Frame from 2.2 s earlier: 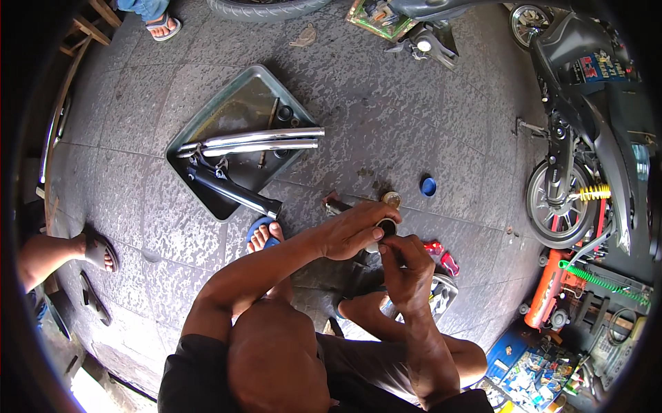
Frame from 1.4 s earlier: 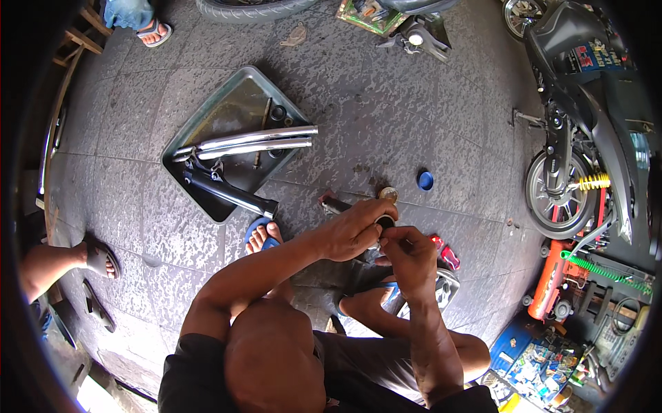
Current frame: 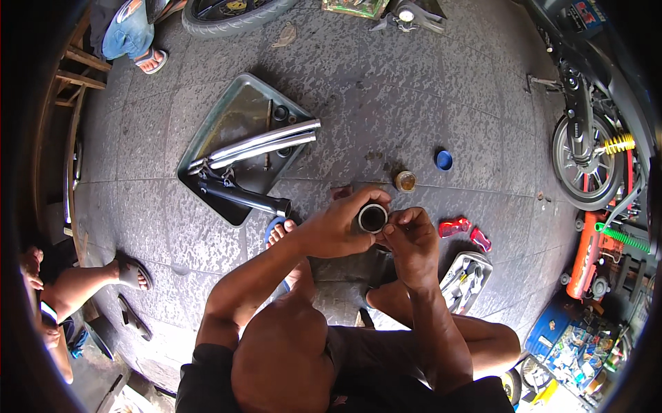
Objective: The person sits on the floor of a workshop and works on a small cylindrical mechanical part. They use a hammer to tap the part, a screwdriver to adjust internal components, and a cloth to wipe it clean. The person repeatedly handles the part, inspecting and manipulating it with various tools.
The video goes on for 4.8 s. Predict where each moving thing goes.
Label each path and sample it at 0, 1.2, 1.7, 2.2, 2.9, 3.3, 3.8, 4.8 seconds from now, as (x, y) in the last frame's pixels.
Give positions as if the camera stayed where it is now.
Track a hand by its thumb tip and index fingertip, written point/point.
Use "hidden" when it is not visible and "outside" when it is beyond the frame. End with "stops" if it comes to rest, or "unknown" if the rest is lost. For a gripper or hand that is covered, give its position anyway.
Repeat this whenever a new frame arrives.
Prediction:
silver fork outer tube: (369, 215) (357, 219) (359, 217) (367, 213) (365, 212) (366, 213) (371, 213) (373, 200)
left hand: (374, 237)/(387, 202) (360, 213)/(370, 212) (354, 211)/(375, 202) (389, 237)/(389, 189) (399, 238)/(403, 196) (396, 236)/(403, 200) (395, 236)/(392, 202) (407, 222)/(407, 192)
right hand: (390, 225)/(401, 220) (405, 201)/(413, 186) (402, 195)/(407, 187) (435, 202)/(423, 197) (413, 250)/(396, 227) (414, 244)/(397, 221) (390, 256)/(377, 228) (427, 219)/(404, 205)

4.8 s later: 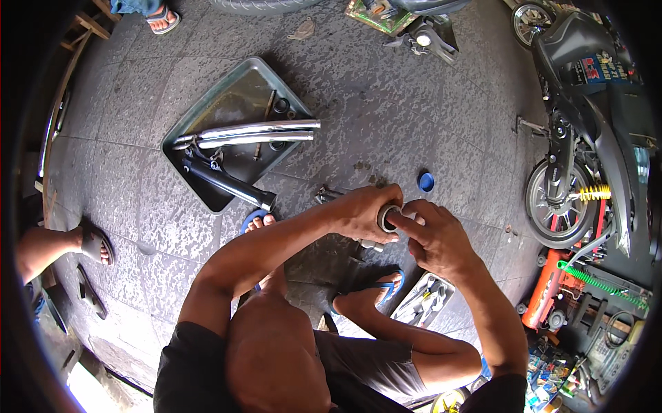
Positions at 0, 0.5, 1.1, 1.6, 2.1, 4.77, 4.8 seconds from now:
silver fork outer tube: (362, 209) (361, 206) (357, 203) (346, 167) (247, 91) (278, 77) (278, 77)
blue jar lid: (426, 182) (426, 182) (426, 182) (426, 182) (426, 182) (407, 181) (408, 181)
left hand: (392, 234)/(396, 206) (393, 234)/(394, 204) (394, 224)/(394, 195) (392, 192)/(395, 157) (286, 84)/(282, 61) (401, 191)/(397, 186) (403, 191)/(399, 186)
right hand: (414, 234)/(396, 218) (391, 248)/(389, 220) (398, 240)/(394, 204) (435, 242)/(439, 217) (415, 278)/(419, 262) (395, 266)/(418, 258) (396, 268)/(418, 260)

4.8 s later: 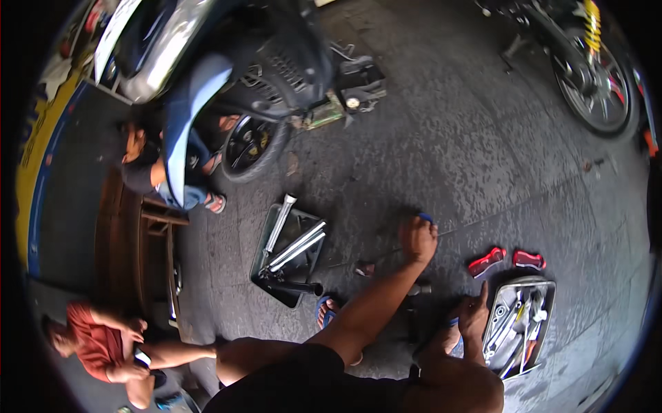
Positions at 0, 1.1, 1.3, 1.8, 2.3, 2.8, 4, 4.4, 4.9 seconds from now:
grey work glove: hidden (343, 113) (343, 113) (343, 113) (359, 121) (372, 142) (371, 175) stops
dark wiping cloth: hidden hidden hidden hidden hidden hidden (543, 299) (541, 311) (500, 273)
brake caliper with hose: hidden (316, 132) (317, 132) (310, 133) (303, 125) stops
left hand: (435, 227)/(429, 226) (303, 112)/(304, 116) (304, 114)/(305, 118) (294, 115)/(290, 117) (361, 122)/(357, 126) (357, 155)/(358, 161) (367, 157)/(377, 168) (417, 205)/(417, 208) (481, 251)/(493, 273)
right hand: (469, 300)/(490, 280) (353, 187)/(349, 159) (315, 161)/(316, 129) (380, 217)/(380, 198) (438, 263)/(444, 251) (423, 193)/(427, 182) (404, 202)/(408, 188) (534, 305)/(543, 306) (482, 287)/(481, 280)

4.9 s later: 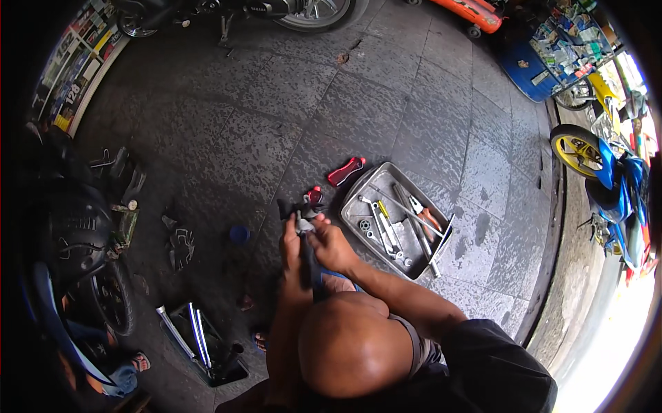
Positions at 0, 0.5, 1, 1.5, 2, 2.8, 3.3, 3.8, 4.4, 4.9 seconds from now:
dark wiping cloth: (302, 219) (270, 248) (317, 253) (302, 258) (346, 221) (434, 253) hidden hidden hidden hidden
yellow-handled screwdriver: (387, 217) (387, 217) hidden hidden hidden hidden hidden (393, 165) (228, 315) (237, 339)
black rubber seal ring: hidden hidden hidden hidden hidden hidden (169, 311) (158, 340) (187, 369) (187, 367)
left hand: (284, 215)/(311, 219) (268, 233)/(286, 233) (293, 213)/(287, 208) (189, 308)/(187, 309) (189, 309)/(189, 311) (190, 314)/(186, 316) (180, 316)/(162, 301) (178, 347)/(137, 331) (215, 377)/(162, 359) (216, 382)/(167, 352)
right hand: (310, 238)/(304, 234) (294, 266)/(285, 254) (307, 212)/(293, 215) (300, 229)/(311, 235) (365, 211)/(372, 209) (456, 219)/(453, 232) (404, 222)/(410, 224) (387, 190)/(388, 195) (211, 324)/(197, 315) (208, 360)/(201, 340)

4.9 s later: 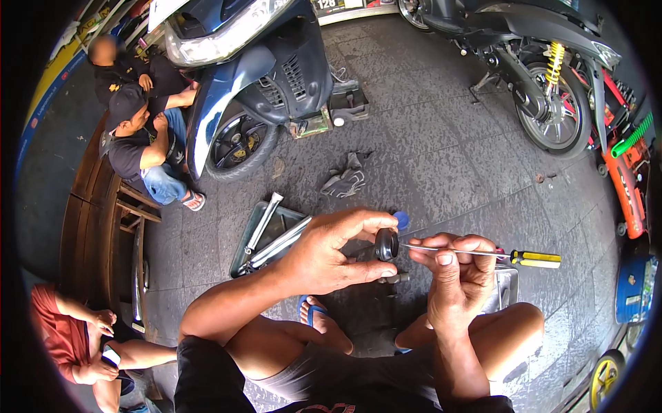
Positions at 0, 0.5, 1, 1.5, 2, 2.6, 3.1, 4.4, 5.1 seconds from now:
yellow-handled screwdriver: (491, 254) (482, 294) (487, 302) (489, 303) (489, 285) (482, 309) (487, 258) (494, 275) (496, 272)
black rubber seal ring: (386, 245) (384, 251) (383, 266) (385, 273) (396, 253) (402, 256) (396, 261) (392, 271) (396, 273)
left hand: (385, 274)/(394, 222) (382, 278)/(400, 227) (382, 293)/(400, 243) (385, 299)/(404, 248) (393, 283)/(402, 226) (401, 275)/(408, 228) (392, 279)/(409, 237) (393, 288)/(405, 251) (396, 288)/(412, 253)
right hand: (442, 252)/(458, 239) (415, 265)/(432, 261) (414, 284)/(433, 279) (421, 291)/(436, 284) (433, 278)/(446, 269) (425, 264)/(444, 269) (428, 248)/(441, 256) (442, 262)/(450, 267) (446, 262)/(456, 270)

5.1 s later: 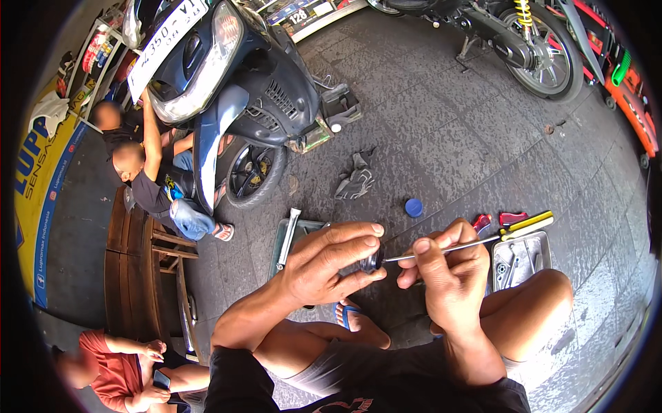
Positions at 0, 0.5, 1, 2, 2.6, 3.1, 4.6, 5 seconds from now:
yellow-handled screwdriver: (481, 242) (483, 252) (469, 274) (447, 281) (463, 256) (457, 259) (448, 258) (445, 263)
black rubber seal ring: (372, 259) hidden hidden hidden (358, 237) (353, 241) (369, 225) (361, 217)
left hand: (381, 274)/(377, 237) (384, 282)/(389, 252) (379, 270)/(386, 215) (377, 271)/(380, 213) (362, 261)/(339, 182) (366, 262)/(334, 201) (356, 222)/(377, 222) (345, 216)/(372, 223)
right hand: (420, 240)/(435, 247) (428, 238)/(440, 242) (421, 246)/(436, 248) (399, 252)/(408, 248) (421, 242)/(437, 239) (410, 256)/(420, 249) (400, 244)/(409, 239) (395, 245)/(406, 241)

